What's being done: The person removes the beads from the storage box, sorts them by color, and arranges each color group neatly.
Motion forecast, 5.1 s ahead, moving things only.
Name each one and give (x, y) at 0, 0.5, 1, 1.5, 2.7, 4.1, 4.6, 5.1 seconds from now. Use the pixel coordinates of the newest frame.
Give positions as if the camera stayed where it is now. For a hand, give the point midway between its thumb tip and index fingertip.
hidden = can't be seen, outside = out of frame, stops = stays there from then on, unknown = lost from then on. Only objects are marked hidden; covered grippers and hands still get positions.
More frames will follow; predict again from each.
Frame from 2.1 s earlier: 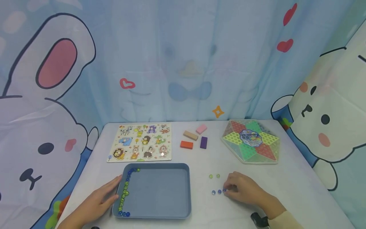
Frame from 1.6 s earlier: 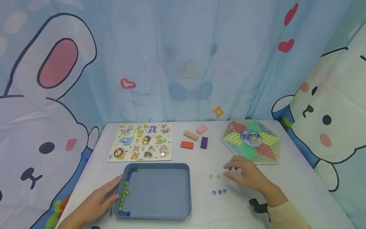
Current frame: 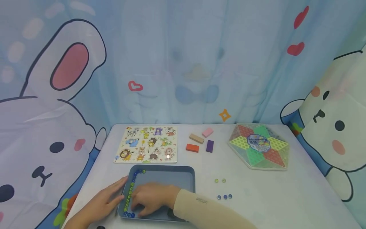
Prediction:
blue glass bead: (133, 215) (133, 215) (139, 205) (158, 183) (226, 181) (235, 196) stops
right hand: (141, 215) (139, 216) (144, 207) (164, 185) (230, 183) (241, 193) (219, 172) (174, 180)

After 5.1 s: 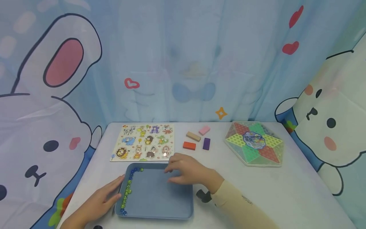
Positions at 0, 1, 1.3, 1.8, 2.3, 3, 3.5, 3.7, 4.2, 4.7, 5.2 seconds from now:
blue glass bead: (125, 213) (125, 213) (125, 213) (126, 213) (132, 211) (150, 187) (172, 168) (181, 164) (206, 162) (227, 173) (235, 184)
right hand: (172, 178) (136, 212) (134, 214) (134, 215) (138, 213) (155, 188) (178, 170) (187, 166) (211, 164) (231, 175) (239, 185)

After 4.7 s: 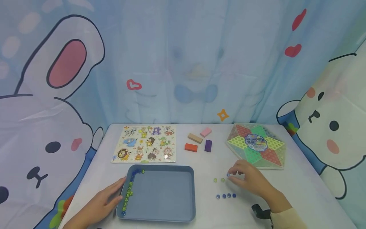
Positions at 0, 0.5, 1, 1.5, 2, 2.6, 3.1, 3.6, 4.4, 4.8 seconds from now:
blue glass bead: (229, 175) (237, 186) (239, 193) stops
right hand: (233, 177) (242, 188) (243, 196) (245, 193) (230, 177) (184, 176) (150, 192) (136, 213) (134, 216) (133, 215)

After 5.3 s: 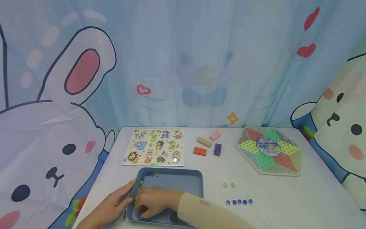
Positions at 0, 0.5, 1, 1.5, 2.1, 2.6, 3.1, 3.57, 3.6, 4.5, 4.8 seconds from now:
blue glass bead: (139, 217) (152, 191) (173, 172) (212, 166) (245, 185) (257, 197) stops
right hand: (145, 217) (158, 193) (179, 173) (217, 169) (250, 186) (261, 199) (261, 202) (252, 184) (249, 183) (165, 183) (155, 191)

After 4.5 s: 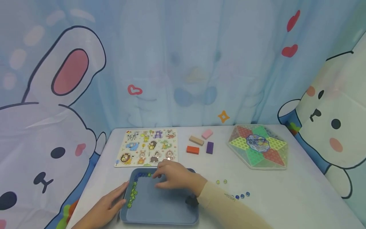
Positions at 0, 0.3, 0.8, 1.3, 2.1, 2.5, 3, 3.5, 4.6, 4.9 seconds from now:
green glass bead: hidden hidden hidden (135, 195) (150, 178) (170, 165) (200, 159) (223, 168) (230, 181) (230, 182)
right hand: (160, 183) (149, 191) (143, 196) (140, 198) (155, 180) (174, 166) (205, 161) (228, 170) (234, 183) (236, 175)

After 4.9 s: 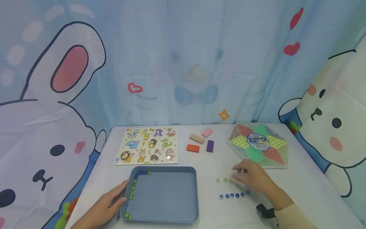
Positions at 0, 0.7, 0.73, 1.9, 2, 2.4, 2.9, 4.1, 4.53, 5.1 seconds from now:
green glass bead: (130, 217) (130, 217) (130, 217) (130, 217) (130, 217) (132, 215) (136, 205) (184, 165) (207, 163) (231, 171)
right hand: (236, 173) (184, 171) (181, 172) (138, 217) (137, 218) (137, 217) (141, 208) (187, 168) (211, 165) (235, 173)

